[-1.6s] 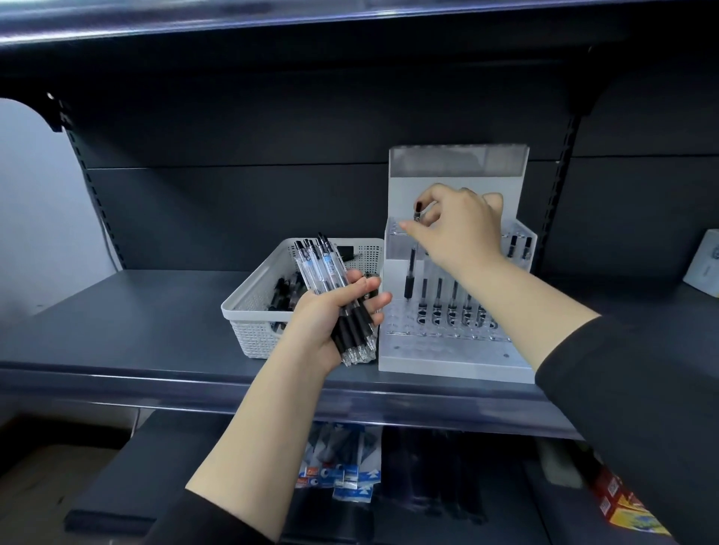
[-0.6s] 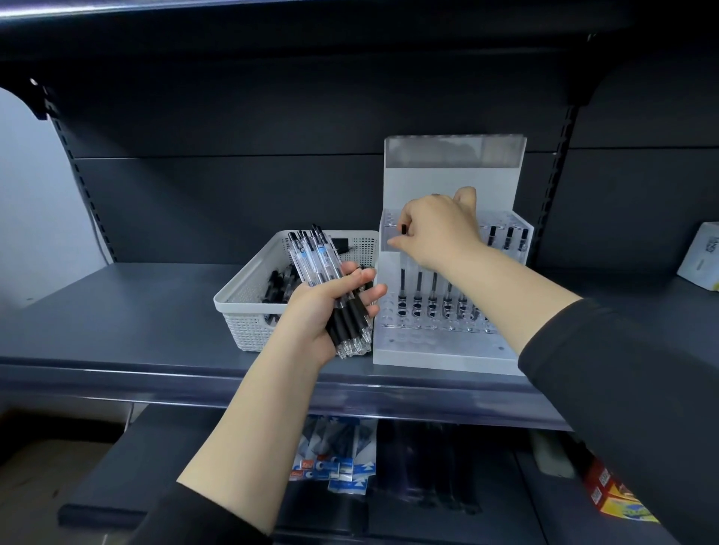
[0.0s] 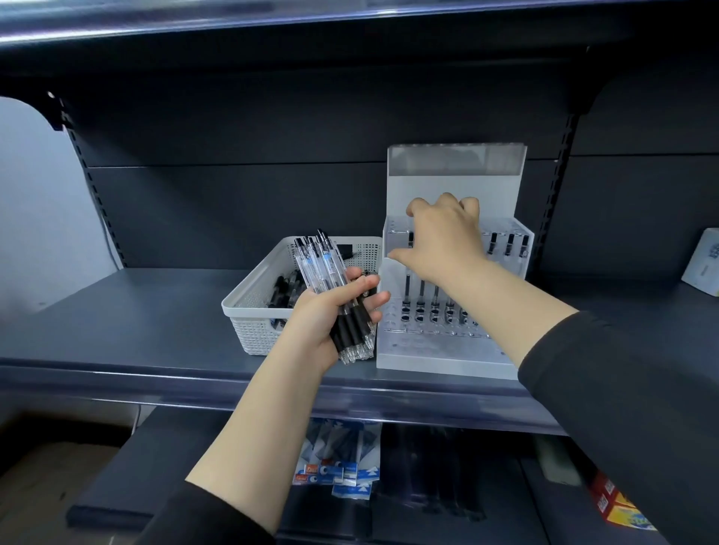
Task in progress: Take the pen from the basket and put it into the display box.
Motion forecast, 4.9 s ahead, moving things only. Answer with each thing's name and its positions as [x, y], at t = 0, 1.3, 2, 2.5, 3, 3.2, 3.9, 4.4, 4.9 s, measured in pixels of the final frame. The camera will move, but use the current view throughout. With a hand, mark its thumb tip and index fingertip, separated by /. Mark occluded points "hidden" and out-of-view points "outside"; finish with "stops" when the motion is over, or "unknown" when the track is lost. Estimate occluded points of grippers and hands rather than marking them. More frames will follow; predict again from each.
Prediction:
bunch of clear black-grip pens: [335, 297] [332, 303] [332, 305] [331, 305] [331, 305] [332, 305] [341, 309] [448, 327] [444, 327]
clear black-grip pen: hidden [415, 224] [395, 252] [394, 254] [390, 281] [390, 281] [412, 277] stops
clear black-grip pen: hidden hidden hidden hidden hidden hidden hidden [473, 311] [500, 283]
left hand: [375, 282]/[368, 273] [365, 282]/[370, 283] [364, 284]/[365, 282] [366, 287]/[368, 287] [365, 289]/[368, 289] [367, 289]/[368, 290] [374, 293]/[374, 292] [491, 317]/[486, 313] [482, 311]/[482, 310]
right hand: [387, 242]/[412, 213] [436, 195]/[440, 170] [390, 212]/[395, 193] [384, 213]/[391, 194] [381, 239]/[387, 235] [381, 244]/[390, 240] [394, 209]/[405, 192] [459, 274]/[467, 273] [505, 244]/[506, 235]

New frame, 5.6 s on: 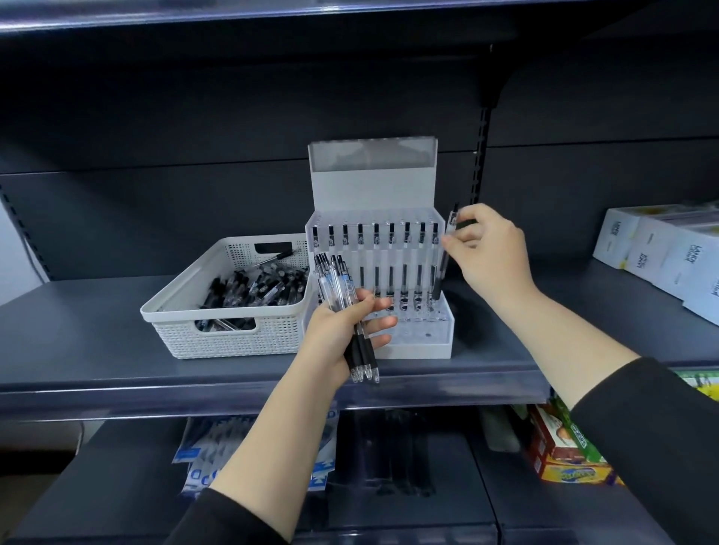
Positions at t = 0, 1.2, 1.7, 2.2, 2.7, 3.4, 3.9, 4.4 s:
bunch of clear black-grip pens: [347, 318] [348, 319] [376, 322] [367, 329] [351, 324] [342, 309] stops
clear black-grip pen: [444, 256] [435, 273] [441, 240] stops
clear black-grip pen: hidden hidden [394, 325] [393, 332] [412, 275] [433, 266] [426, 281] [425, 280]
left hand: [376, 296]/[374, 297] [379, 296]/[378, 295] [412, 305]/[415, 303] [402, 306]/[410, 305] [387, 301]/[389, 300] [375, 286]/[372, 285] stops
right hand: [443, 232]/[450, 220] [423, 251]/[440, 219] [362, 268]/[376, 251] [385, 267]/[395, 269] [421, 229]/[430, 225] [427, 233]/[427, 208] [423, 232]/[421, 220] [428, 241]/[425, 220]

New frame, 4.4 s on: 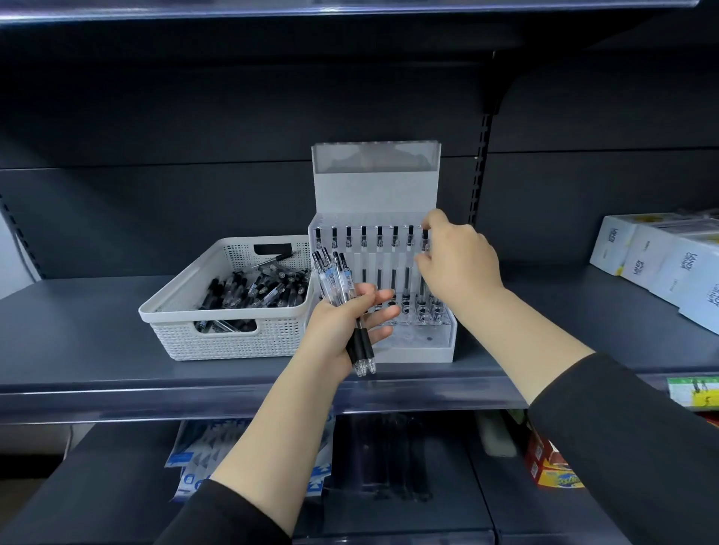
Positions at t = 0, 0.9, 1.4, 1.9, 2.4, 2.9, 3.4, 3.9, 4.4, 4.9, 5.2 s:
bunch of clear black-grip pens: [346, 311] [363, 311] [360, 312] [337, 316] [336, 316] [337, 316] [338, 316] [342, 316] [360, 320] [337, 319] [331, 317]
clear black-grip pen: [428, 284] [438, 235] stops
clear black-grip pen: hidden [390, 305] [402, 283] [435, 239] [416, 255] [411, 276] [407, 282] [410, 285] stops
clear black-grip pen: hidden hidden hidden hidden hidden hidden hidden hidden [372, 315] [410, 257] [414, 248]
left hand: [379, 291]/[378, 290] [399, 286]/[409, 290] [399, 292]/[401, 291] [374, 291]/[373, 293] [374, 295]/[369, 293] [374, 294]/[369, 295] [375, 293]/[369, 296] [377, 292]/[374, 293] [403, 304]/[405, 302] [359, 292]/[374, 296] [351, 292]/[367, 293]
right hand: [431, 246]/[429, 224] [385, 244]/[385, 259] [392, 238]/[408, 242] [441, 211]/[449, 204] [413, 225]/[416, 217] [413, 241]/[421, 246] [424, 254]/[427, 259] [379, 238]/[393, 201] [356, 269]/[370, 270] [436, 224]/[429, 214] [424, 215]/[424, 201]

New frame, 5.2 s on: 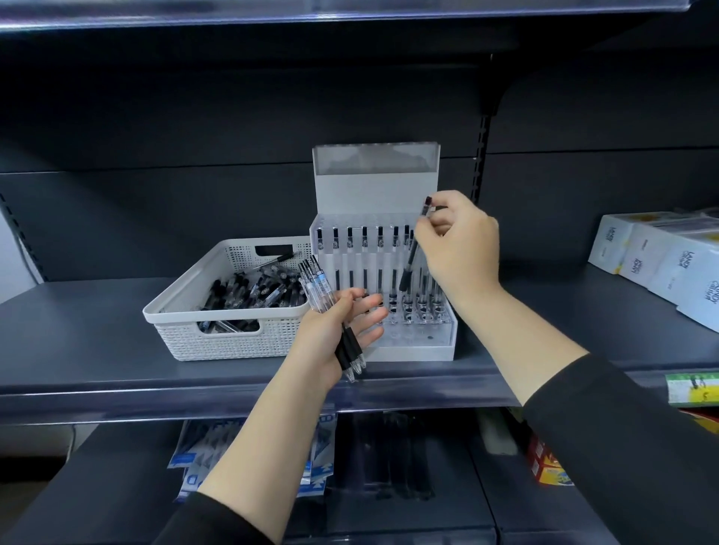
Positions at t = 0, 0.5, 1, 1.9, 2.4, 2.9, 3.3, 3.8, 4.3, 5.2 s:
bunch of clear black-grip pens: [333, 317] [332, 318] [333, 318] [334, 318] [356, 320] [347, 319] [316, 321] stops
clear black-grip pen: [415, 247] [399, 270] [396, 277] [403, 277] [401, 279] stops
clear black-grip pen: hidden hidden hidden hidden [364, 310] [378, 287] [402, 229] [385, 268] [379, 279] [380, 279]
left hand: [352, 291]/[368, 293] [353, 292]/[367, 293] [353, 290]/[368, 292] [357, 290]/[371, 292] [383, 291]/[402, 298] [378, 294]/[393, 291] [338, 294]/[357, 293] stops
right hand: [424, 215]/[424, 201] [403, 228]/[399, 224] [403, 234]/[406, 249] [386, 236]/[399, 229] [346, 265]/[357, 276] [363, 240]/[385, 231] [412, 197]/[417, 195] [383, 230]/[385, 234] [373, 226]/[376, 232] [376, 244]/[377, 224]

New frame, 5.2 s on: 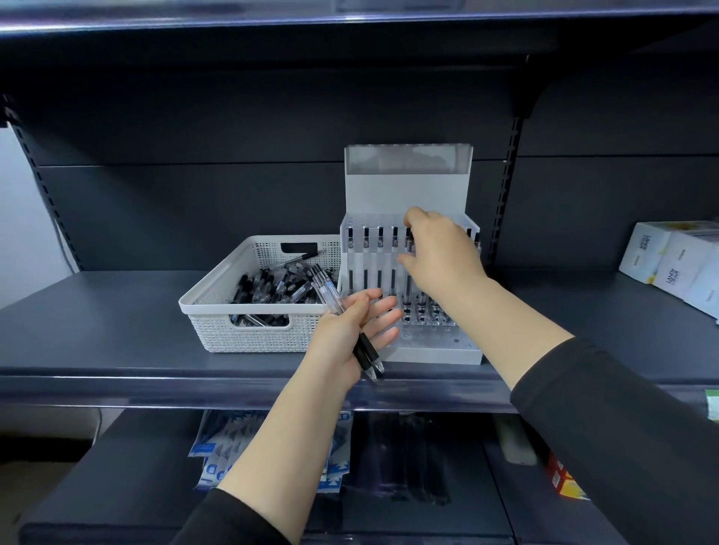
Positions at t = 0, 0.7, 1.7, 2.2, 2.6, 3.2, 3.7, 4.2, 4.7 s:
bunch of clear black-grip pens: [347, 323] [380, 325] hidden hidden hidden hidden hidden hidden hidden
clear black-grip pen: [409, 280] [402, 251] stops
clear black-grip pen: hidden [386, 320] [411, 238] [397, 266] [394, 278] [392, 283] [391, 280] [388, 248] [388, 248]
clear black-grip pen: hidden hidden [343, 342] [341, 342] [341, 341] [343, 340] [343, 337] [367, 333] [378, 299]
left hand: [367, 295]/[384, 293] [420, 305]/[430, 308] [376, 309]/[391, 311] [375, 312]/[388, 312] [377, 312]/[388, 312] [378, 309]/[389, 311] [379, 308]/[390, 311] [410, 312]/[415, 312] [405, 314]/[410, 311]
right hand: [407, 246]/[408, 225] [363, 281]/[372, 277] [414, 203]/[414, 196] [388, 222]/[398, 218] [384, 234]/[393, 229] [400, 242]/[403, 248] [399, 249]/[397, 224] [346, 276]/[362, 269] [368, 250]/[377, 249]

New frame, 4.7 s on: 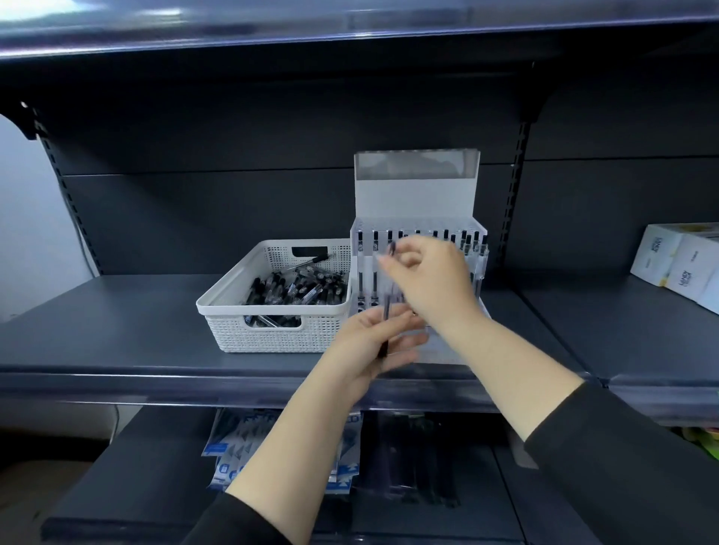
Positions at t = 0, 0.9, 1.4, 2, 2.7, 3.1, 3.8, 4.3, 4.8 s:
clear black-grip pen: [388, 299] [389, 272] [385, 280] [383, 278] [364, 245] stops
left hand: [414, 314]/[418, 312] [354, 305]/[375, 308] [351, 308]/[373, 310] [351, 307]/[375, 309] [254, 234]/[259, 239] [274, 267]/[270, 275] [291, 284]/[284, 280] [291, 278]/[283, 278] [286, 292]/[281, 299]
right hand: [377, 252]/[386, 250] [388, 233]/[391, 211] [394, 241]/[399, 256] [398, 246]/[389, 230] [292, 249]/[293, 250] [283, 261]/[283, 273] [290, 252]/[281, 281] [305, 250]/[303, 290] [297, 251]/[300, 284]

